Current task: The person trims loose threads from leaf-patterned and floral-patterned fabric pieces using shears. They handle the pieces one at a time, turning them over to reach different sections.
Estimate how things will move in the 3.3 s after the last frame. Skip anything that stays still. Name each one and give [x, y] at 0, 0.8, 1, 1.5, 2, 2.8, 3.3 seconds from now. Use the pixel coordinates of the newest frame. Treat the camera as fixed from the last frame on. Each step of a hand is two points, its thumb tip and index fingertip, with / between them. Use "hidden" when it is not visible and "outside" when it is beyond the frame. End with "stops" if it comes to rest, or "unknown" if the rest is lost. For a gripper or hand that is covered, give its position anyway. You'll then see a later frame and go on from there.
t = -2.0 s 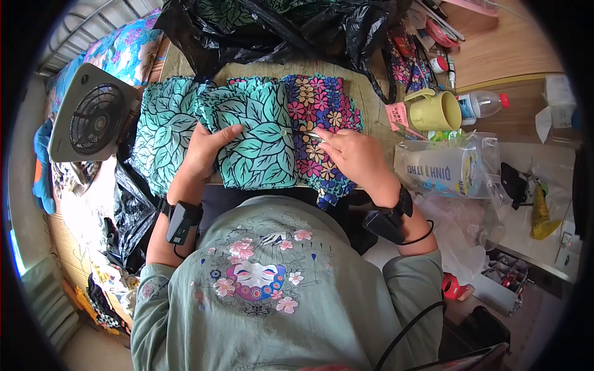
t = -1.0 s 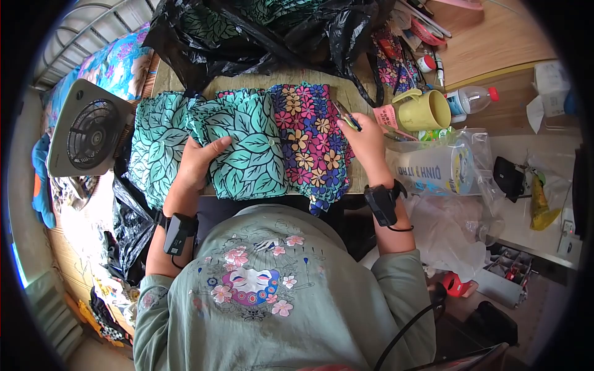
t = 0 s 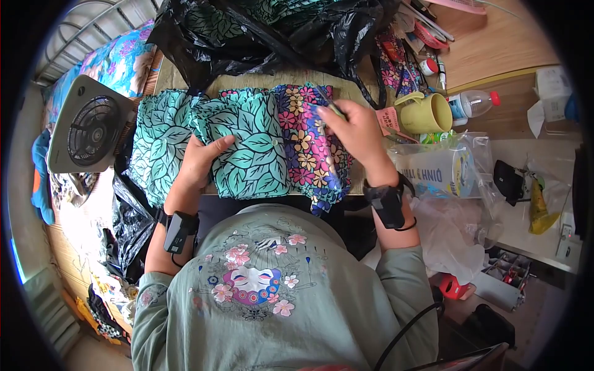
small thread shears: [334, 109] [323, 138] [314, 145] [359, 119] [343, 103] [228, 116] [324, 133]
bunch of teal leaf-patterned fabric pieces: [245, 145] [246, 146] [246, 146] [245, 144] [244, 152] [242, 165] [246, 144]
floral fabric piece: hidden [308, 142] [308, 142] [318, 142] [318, 141] [252, 169] hidden
right hand: [318, 112]/[324, 118] [321, 146]/[322, 128] [317, 155]/[317, 134] [347, 117]/[355, 107] [338, 104]/[344, 103] [225, 121]/[231, 125] [319, 140]/[322, 122]

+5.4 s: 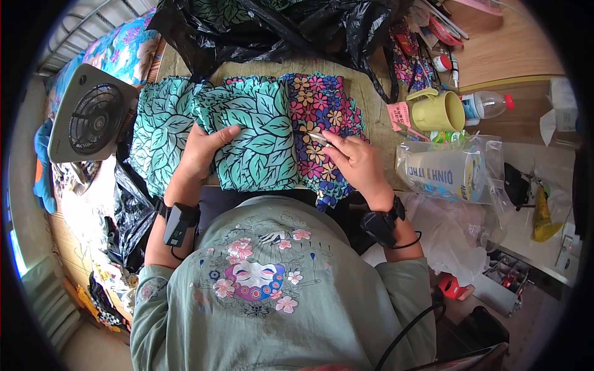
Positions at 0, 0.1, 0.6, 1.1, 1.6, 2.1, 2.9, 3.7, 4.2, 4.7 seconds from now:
small thread shears: [320, 140] [320, 140] [321, 139] [322, 138] [322, 139] [322, 136] [319, 138] [347, 123] [357, 103] [351, 100]
floral fabric piece: [316, 127] [316, 127] [316, 127] [316, 127] [316, 127] [316, 127] [316, 127] [324, 138] [328, 135] [329, 134]
right hand: [326, 150]/[325, 132] [325, 151]/[324, 133] [325, 149]/[323, 131] [323, 144]/[321, 130] [325, 148]/[324, 131] [325, 146]/[322, 129] [322, 147]/[321, 129] [341, 131]/[343, 116] [351, 105]/[358, 99] [343, 104]/[351, 102]

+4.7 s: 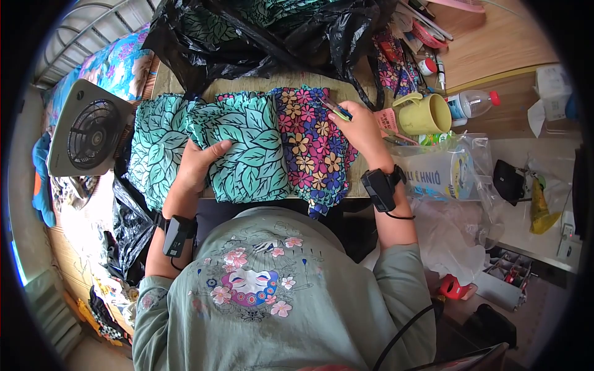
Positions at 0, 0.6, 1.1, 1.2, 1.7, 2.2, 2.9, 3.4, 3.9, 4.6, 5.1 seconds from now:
small thread shears: [338, 110] [302, 113] [289, 113] [309, 115] [311, 150] [311, 150] [312, 148] [312, 149] [321, 144] [339, 110] [337, 106]
floral fabric piece: [314, 145] [301, 155] hidden hidden hidden hidden hidden hidden hidden hidden hidden
floral fabric piece: hidden hidden [300, 140] [300, 140] [300, 140] [300, 140] [300, 140] [300, 140] [300, 140] [313, 147] [313, 146]
right hand: [330, 115]/[338, 112] [287, 116]/[293, 128] [272, 125]/[274, 113] [300, 124]/[302, 107] [313, 160]/[309, 139] [312, 159]/[308, 139] [311, 157]/[308, 140] [312, 158]/[308, 141] [316, 156]/[313, 137] [334, 115]/[341, 112] [330, 109]/[338, 107]

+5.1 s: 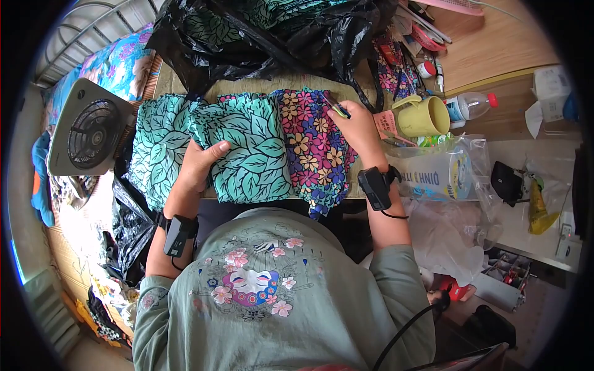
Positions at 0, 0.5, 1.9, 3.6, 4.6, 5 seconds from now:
small thread shears: [338, 109] [340, 105] [316, 136] stops
right hand: [330, 111]/[339, 109] [332, 110]/[341, 113] [316, 145]/[316, 127] stops

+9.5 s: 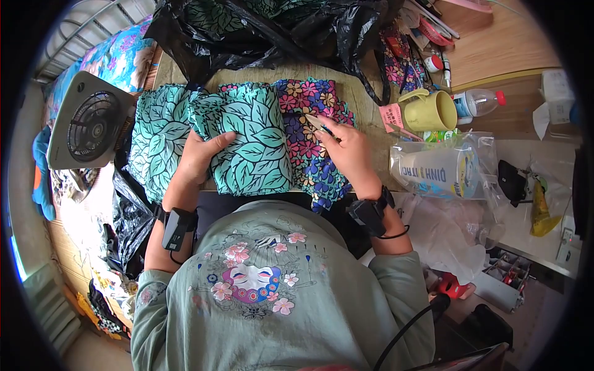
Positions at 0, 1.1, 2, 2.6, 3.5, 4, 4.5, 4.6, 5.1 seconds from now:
small thread shears: [318, 125] [317, 126] [320, 126] [319, 124] [323, 115] [321, 109] [341, 114] [333, 112] [258, 177]
floral fabric piece: [308, 143] [308, 143] [308, 143] [308, 143] [308, 137] [310, 140] [310, 140] [305, 139] [256, 137]
right hand: [318, 134]/[319, 118] [318, 135]/[319, 118] [319, 134]/[320, 118] [319, 133]/[320, 115] [305, 117]/[309, 109] [306, 121]/[318, 120] [312, 120]/[323, 112] [305, 118]/[314, 108] [242, 181]/[226, 161]

